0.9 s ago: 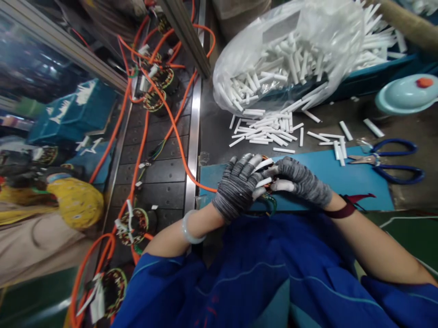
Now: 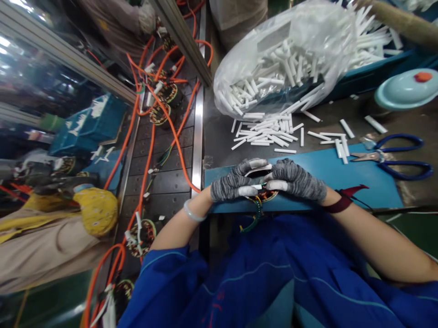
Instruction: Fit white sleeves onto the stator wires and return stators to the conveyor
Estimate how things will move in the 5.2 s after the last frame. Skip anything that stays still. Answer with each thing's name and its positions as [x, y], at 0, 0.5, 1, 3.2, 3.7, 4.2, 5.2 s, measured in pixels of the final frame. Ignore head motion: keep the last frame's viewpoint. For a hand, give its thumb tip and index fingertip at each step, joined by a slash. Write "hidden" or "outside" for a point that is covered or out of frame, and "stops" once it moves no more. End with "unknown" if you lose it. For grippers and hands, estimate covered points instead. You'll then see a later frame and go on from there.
copper-wound stator with orange cable: [262, 184] [262, 182] [265, 178] [257, 171] stops
left hand: [255, 190]/[269, 182] [260, 188]/[269, 175] [273, 181]/[268, 153] [258, 188]/[267, 179] [262, 187]/[268, 179] [259, 185]/[265, 174] [256, 185]/[263, 175]
right hand: [266, 185]/[261, 185] [265, 186]/[263, 183] [287, 189]/[284, 179] [354, 136]/[335, 144] unknown

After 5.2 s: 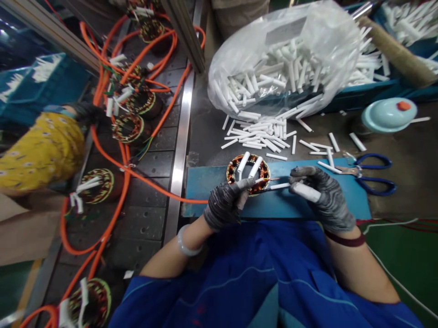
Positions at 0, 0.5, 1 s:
white sleeve: [279, 186] [267, 191] [264, 194]
right hand: [291, 185]/[293, 173] [277, 191]/[280, 182] unknown

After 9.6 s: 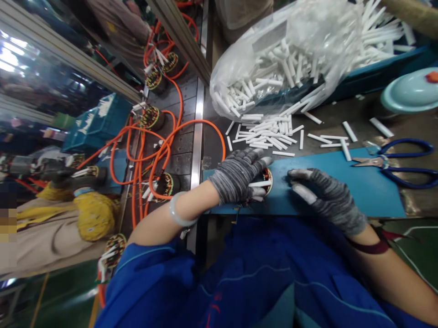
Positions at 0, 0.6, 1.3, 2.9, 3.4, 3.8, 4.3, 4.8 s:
white sleeve: [346, 150] [346, 150] [346, 150] [346, 150] [346, 150] [334, 162] [318, 178] [284, 189]
left hand: [265, 189]/[270, 158] [265, 190]/[272, 172] [253, 182]/[266, 174] [238, 186]/[250, 178] [249, 190]/[255, 177] [270, 195]/[261, 181] [274, 191]/[263, 178] [270, 193]/[270, 177]
right hand: [293, 186]/[288, 174] [277, 187]/[267, 176] [263, 184]/[257, 183] [263, 192]/[256, 186] [272, 180]/[275, 194] [334, 156]/[335, 152] [314, 181]/[309, 175] [285, 192]/[282, 193]

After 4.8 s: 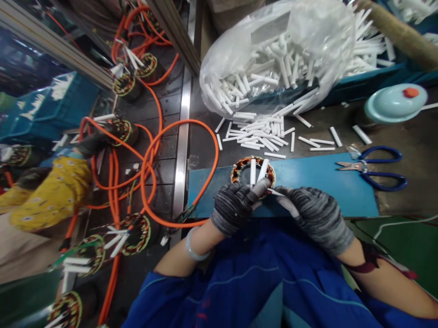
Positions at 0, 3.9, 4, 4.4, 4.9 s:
copper-wound stator with orange cable: [136, 233] [133, 264] [133, 268] [173, 245] [214, 199]
left hand: [262, 196]/[262, 180] [157, 270]/[135, 259] [151, 265]/[131, 257] [160, 244]/[160, 222] [208, 208]/[215, 176]

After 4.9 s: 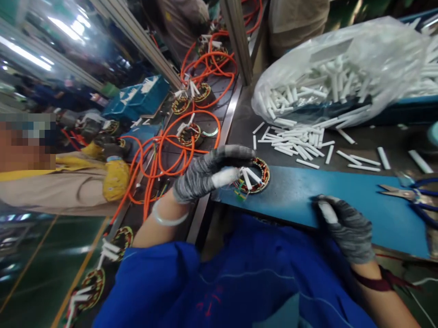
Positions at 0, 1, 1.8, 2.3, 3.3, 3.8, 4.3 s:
copper-wound stator with orange cable: [254, 175] [260, 183] [265, 183] [264, 185] [268, 185] [270, 185] [261, 175]
left hand: [245, 184]/[254, 162] [260, 186]/[258, 181] [268, 198]/[262, 187] [257, 201]/[264, 192] [270, 195]/[271, 186] [246, 199]/[265, 178] [269, 194]/[268, 172]
right hand: [319, 203]/[314, 198] [269, 192]/[264, 184] [279, 193]/[278, 178] [259, 209]/[259, 199] [272, 192]/[274, 187] [270, 208]/[261, 205] [357, 169]/[359, 169]

